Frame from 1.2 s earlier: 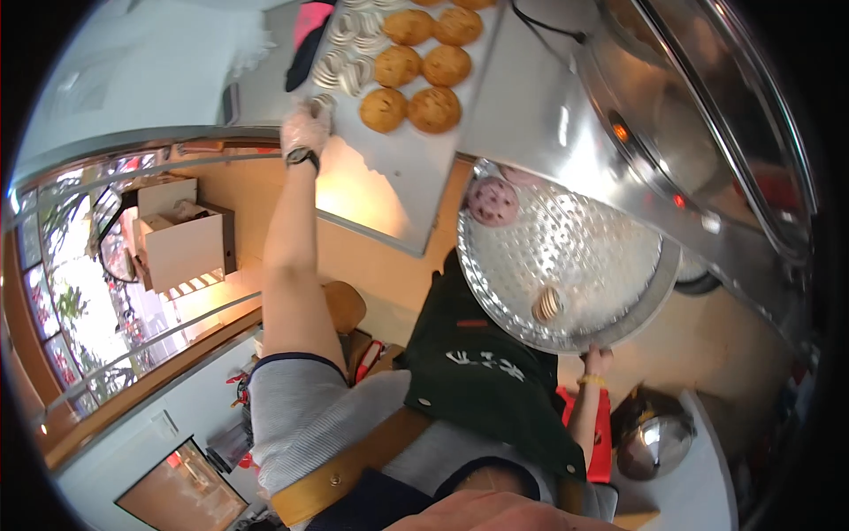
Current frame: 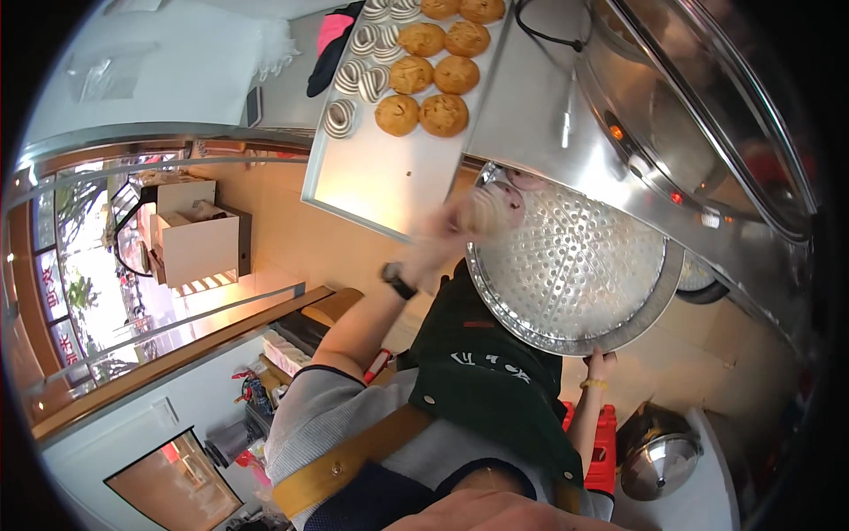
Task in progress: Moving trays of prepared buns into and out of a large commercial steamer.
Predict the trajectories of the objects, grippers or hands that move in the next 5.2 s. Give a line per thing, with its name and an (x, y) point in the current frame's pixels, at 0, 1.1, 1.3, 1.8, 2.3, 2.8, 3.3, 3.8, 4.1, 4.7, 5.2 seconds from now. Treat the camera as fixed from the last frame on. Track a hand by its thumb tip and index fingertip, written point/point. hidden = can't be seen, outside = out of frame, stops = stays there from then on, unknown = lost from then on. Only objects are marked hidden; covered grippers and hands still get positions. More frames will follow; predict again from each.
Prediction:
round perforated steamer tray: (574, 256) (555, 250) (558, 247) (557, 250) (573, 248) (579, 246) (579, 247) (569, 247) (565, 251) (568, 246) (584, 254)
striped swirl bun: (490, 208) (364, 114) stops
striped swirl bun: hidden (640, 212) (640, 212) (624, 226) (380, 177) (330, 147) (333, 147) stops
left hand: (479, 238)/(472, 209) (571, 235)/(574, 209) (630, 236)/(628, 196) (616, 238)/(619, 208) (393, 192)/(381, 176) (345, 151)/(333, 154) (348, 153)/(328, 155) (444, 257)/(434, 253) (482, 279)/(473, 281) (477, 268)/(472, 265) (488, 250)/(479, 246)
right hand: (596, 346)/(597, 343) (582, 350)/(583, 351) (576, 349)/(581, 353) (580, 345)/(584, 348) (597, 342)/(595, 343) (602, 342)/(603, 345) (601, 344)/(602, 346) (595, 340)/(593, 341) stops

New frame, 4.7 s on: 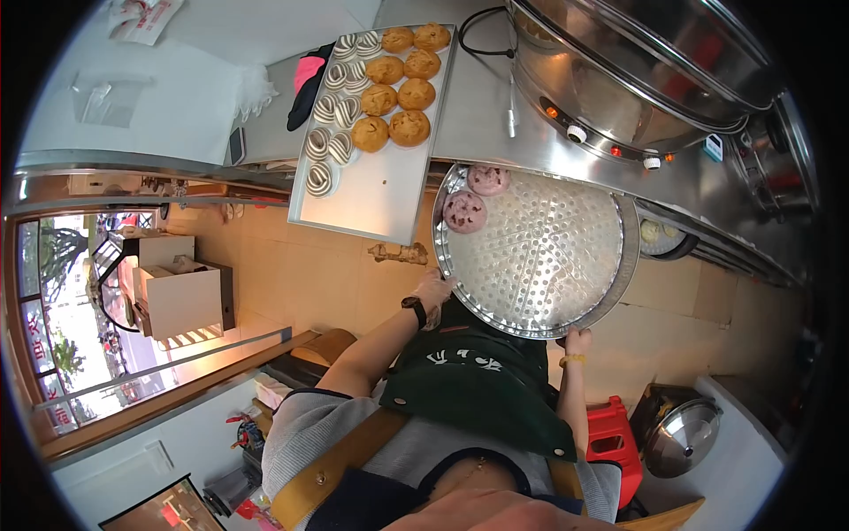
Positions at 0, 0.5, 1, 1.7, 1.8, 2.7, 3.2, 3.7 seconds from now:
round perforated steamer tray: (533, 243) (550, 246) (534, 240) (572, 323) (581, 326) (603, 375) (621, 432) (625, 517)
left hand: (454, 278)/(449, 277) (461, 257)/(453, 257) (444, 257)/(444, 256) (481, 330)/(486, 320) (491, 336)/(497, 326) (533, 343)/(538, 338) (596, 347)/(586, 347) (520, 347)/(514, 349)
right hand: (571, 325)/(571, 328) (572, 325)/(569, 328) (545, 329)/(542, 330) (547, 416)/(547, 411) (557, 417)/(556, 413) (542, 440)/(540, 434) (555, 468)/(552, 461) (584, 519)/(584, 513)

